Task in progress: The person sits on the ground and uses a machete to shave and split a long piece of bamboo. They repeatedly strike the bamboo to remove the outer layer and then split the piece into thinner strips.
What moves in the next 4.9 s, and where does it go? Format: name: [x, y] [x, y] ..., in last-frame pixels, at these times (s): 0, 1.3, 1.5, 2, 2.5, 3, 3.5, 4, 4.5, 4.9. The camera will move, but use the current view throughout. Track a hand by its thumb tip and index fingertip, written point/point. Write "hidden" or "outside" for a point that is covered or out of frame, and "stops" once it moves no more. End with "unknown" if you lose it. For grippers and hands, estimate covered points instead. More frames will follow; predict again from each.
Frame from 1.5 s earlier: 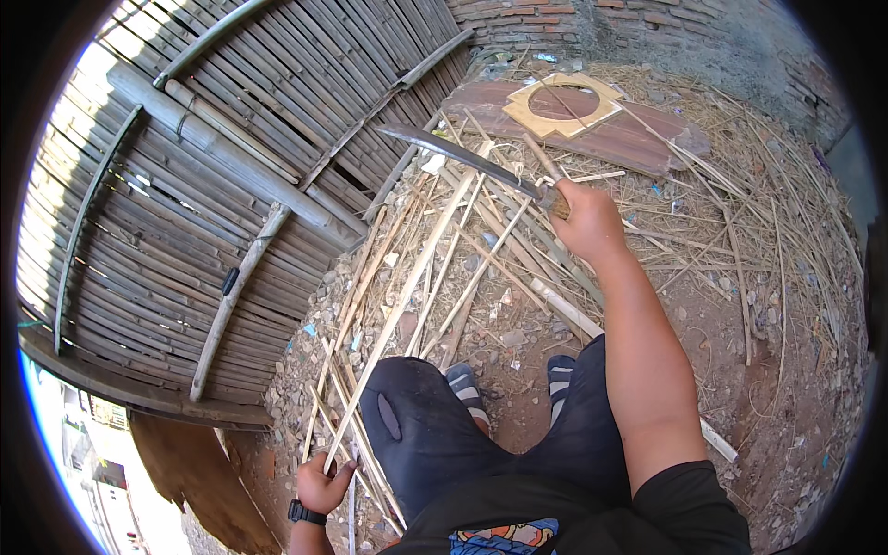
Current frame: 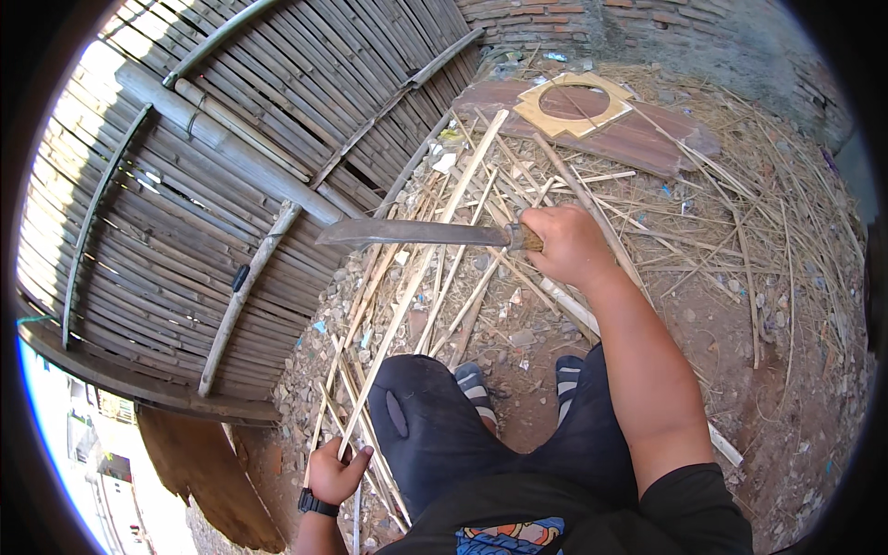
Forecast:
machete with wooden handle: [433, 233] [417, 261] [427, 239] [419, 242] [445, 207] [551, 132] [440, 207] [397, 328] [409, 302] [411, 277]
long split bamboo slat: [415, 280] [412, 295] [415, 302] [399, 299] [413, 305] [408, 314] [407, 277] [421, 278] [427, 295] [409, 301]
left hand: [368, 453]/[348, 465] [381, 473]/[365, 481] [380, 480]/[364, 482] [384, 472]/[358, 475] [383, 480]/[358, 482] [374, 483]/[349, 488] [376, 454]/[352, 463] [391, 444]/[366, 454] [387, 469]/[363, 471] [378, 478]/[358, 479]
right hand: [530, 246]/[535, 232] [510, 258]/[512, 244] [521, 248]/[523, 234] [506, 261]/[507, 250] [523, 245]/[526, 231] [569, 198]/[585, 186] [528, 243]/[530, 219] [487, 292]/[486, 283] [503, 272]/[499, 259] [506, 265]/[507, 253]

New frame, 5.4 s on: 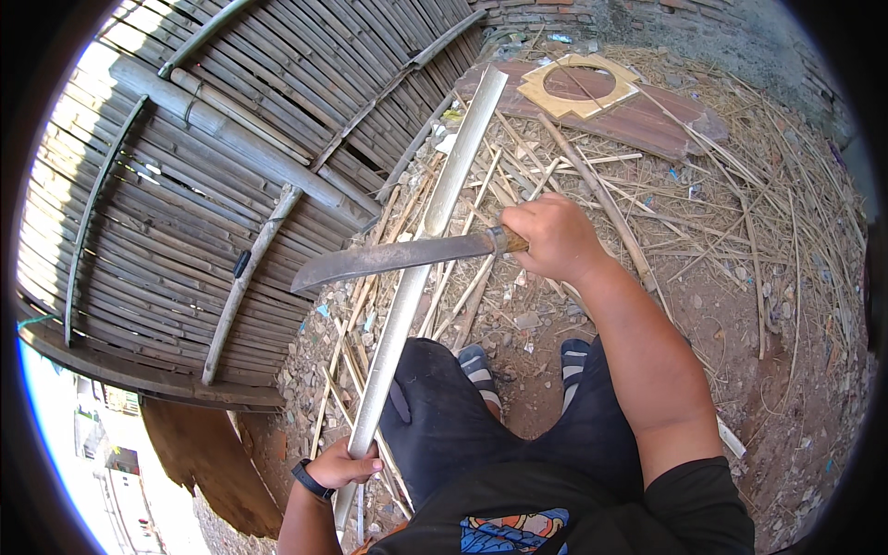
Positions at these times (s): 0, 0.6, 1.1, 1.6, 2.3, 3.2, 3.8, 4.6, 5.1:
machete with wooden handle: [416, 253] [409, 183] [512, 131] [584, 129] [563, 162] [453, 216] [404, 269] [415, 277] [418, 273]
long split bamboo slat: [412, 282] [419, 261] [466, 257] [451, 233] [358, 246] [312, 265] [330, 264] [342, 267] [343, 266]
left hand: [381, 463]/[362, 464] [380, 430]/[361, 428] [410, 362]/[402, 363] [364, 391]/[347, 362] [173, 339]/[199, 277] [207, 294]/[246, 249] [204, 273]/[245, 251] [201, 274]/[240, 253] [202, 266]/[241, 246]
right hand: [515, 242]/[520, 232] [471, 268]/[471, 247] [497, 221]/[501, 219] [547, 166]/[535, 176] [536, 174]/[520, 183] [447, 265]/[467, 266] [446, 321]/[451, 308] [454, 326]/[459, 311] [438, 326]/[446, 315]

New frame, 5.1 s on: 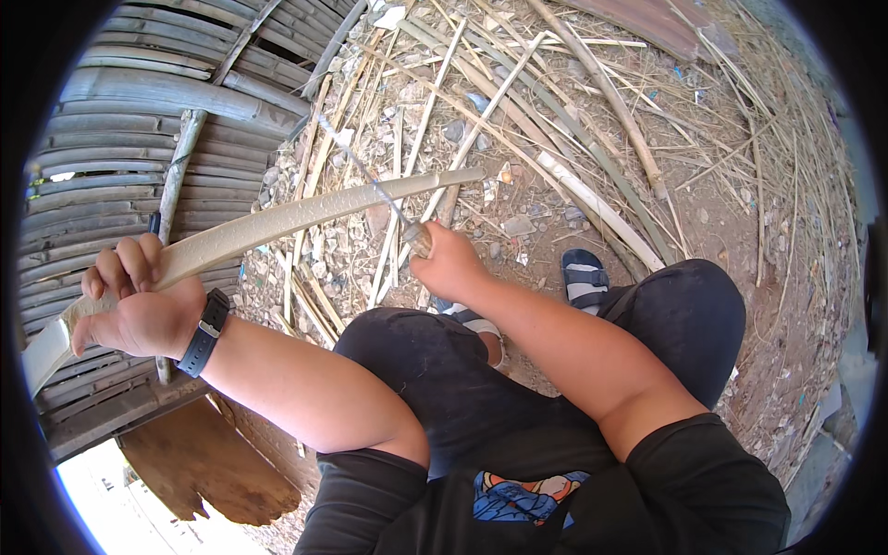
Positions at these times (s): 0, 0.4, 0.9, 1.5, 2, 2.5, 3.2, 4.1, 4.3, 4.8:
machete with wooden handle: [377, 187] [445, 190] [466, 196] [470, 170] [482, 13] [480, 44] [485, 56] [446, 68] [440, 62] [463, 52]
long split bamboo slat: [264, 225] [261, 230] [267, 226] [251, 245] [238, 189] [259, 182] [257, 188] [250, 237] [242, 289] [241, 225]
left hand: [60, 358]/[100, 269] [66, 353]/[102, 270] [64, 355]/[100, 275] [76, 445]/[87, 369] [147, 496]/[135, 448] [135, 486]/[125, 434] [128, 483]/[119, 428] [89, 453]/[90, 373] [113, 513]/[107, 456] [83, 375]/[103, 280]
right hand: [418, 260]/[424, 239] [476, 250]/[480, 236] [492, 249]/[502, 235] [488, 232]/[496, 219] [552, 97]/[552, 72] [592, 96]/[593, 71] [598, 105]/[592, 78] [538, 136]/[540, 96] [532, 140]/[534, 99] [543, 133]/[545, 97]

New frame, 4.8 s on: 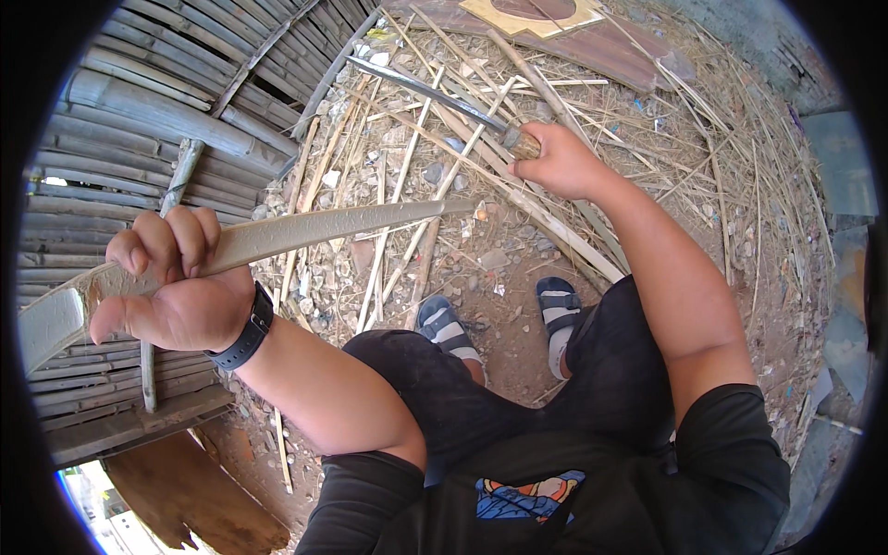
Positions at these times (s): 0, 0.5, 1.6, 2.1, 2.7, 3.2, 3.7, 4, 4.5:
machete with wooden handle: [447, 101] [327, 218] [413, 224] [451, 230] [453, 222] [403, 203] [381, 199] [379, 200] [363, 199]
long split bamboo slat: [271, 236] [250, 242] [268, 246] [275, 242] [281, 237] [276, 241] [271, 242] [275, 242] [278, 243]
left hand: [96, 356]/[137, 265] [95, 355]/[137, 264] [94, 336]/[137, 267] [88, 347]/[135, 265] [91, 357]/[130, 282] [96, 355]/[133, 287] [93, 364]/[131, 289] [94, 361]/[130, 292] [93, 365]/[131, 300]
right hand: [514, 170]/[516, 139] [413, 282]/[413, 253] [454, 288]/[455, 273] [483, 279]/[487, 270] [465, 273]/[471, 262] [451, 265]/[448, 246] [436, 265]/[434, 246] [431, 264]/[429, 243] [428, 273]/[430, 245]

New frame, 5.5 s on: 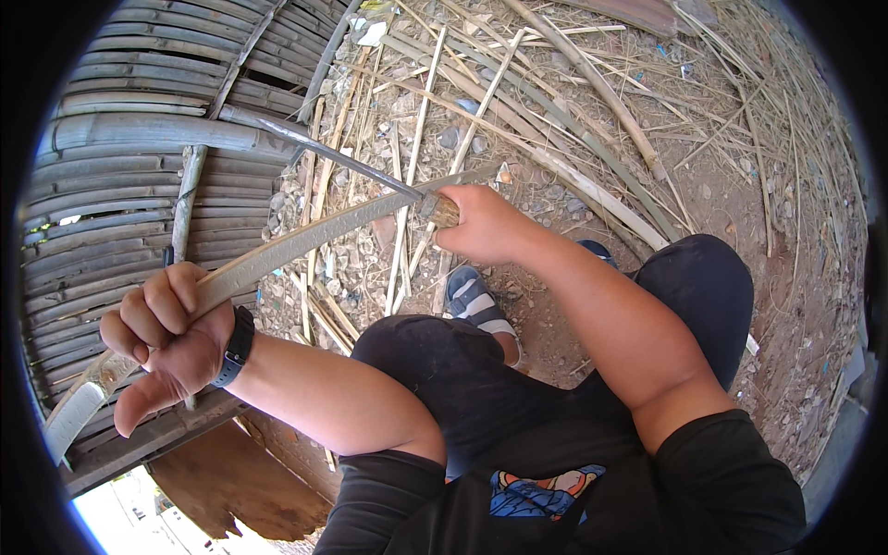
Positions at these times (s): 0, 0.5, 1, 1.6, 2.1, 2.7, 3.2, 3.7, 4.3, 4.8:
machete with wooden handle: [364, 169] [392, 189] [402, 184] [346, 212] [412, 197] [421, 192] [414, 199] [398, 199] [355, 208] [374, 198]
long split bamboo slat: [277, 253] [287, 248] [290, 246] [286, 239] [289, 233] [283, 236] [287, 236] [283, 236] stops
left hand: [126, 437]/[142, 351] [131, 441]/[142, 359] [125, 419]/[144, 353] [107, 397]/[134, 336] [82, 329]/[126, 307] [115, 386]/[128, 300] [111, 384]/[130, 296] stops
right hand: [442, 236]/[436, 201] [460, 263]/[462, 237] [456, 253]/[459, 226] [426, 272]/[422, 248] [451, 263]/[457, 246] [452, 261]/[458, 244] [458, 260]/[460, 233] [444, 260]/[445, 237] [423, 269]/[426, 248] [433, 260]/[437, 237]

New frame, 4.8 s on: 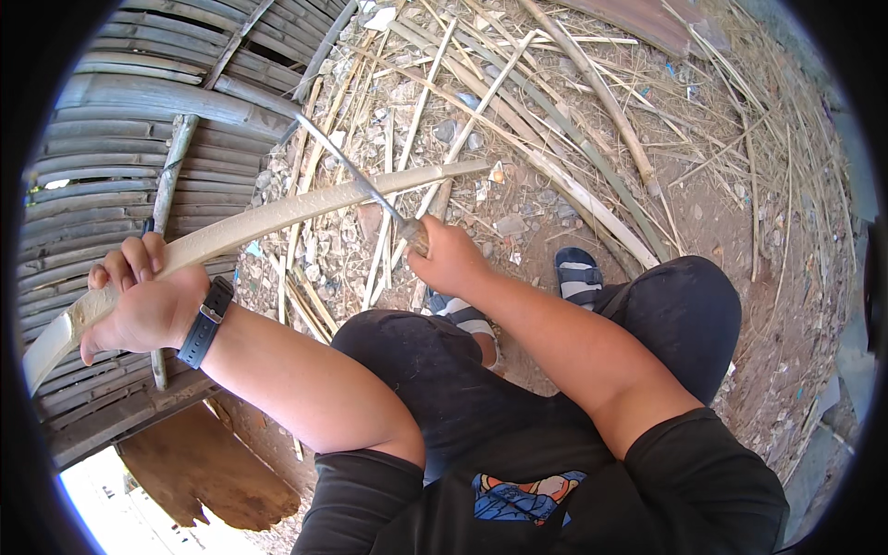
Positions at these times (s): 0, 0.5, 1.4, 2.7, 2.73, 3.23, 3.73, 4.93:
machete with wooden handle: [365, 185] [409, 183] [429, 183] [392, 174] [381, 176] [404, 172] [419, 169] [495, 196]
long split bamboo slat: [264, 219] [258, 220] [256, 221] [259, 219] [258, 221] [256, 220] [261, 220] [247, 230]
left hand: [80, 362]/[106, 268] [80, 363]/[108, 265] [79, 365]/[107, 264] [82, 367]/[105, 265] [82, 368]/[104, 267] [80, 372]/[100, 292] [79, 371]/[104, 309] [90, 394]/[109, 301]
right hand: [419, 255]/[425, 231] [434, 242]/[450, 222] [449, 244]/[459, 227] [426, 245]/[433, 227] [428, 245]/[434, 227] [448, 240]/[454, 222] [455, 236]/[461, 220] [494, 244]/[498, 243]

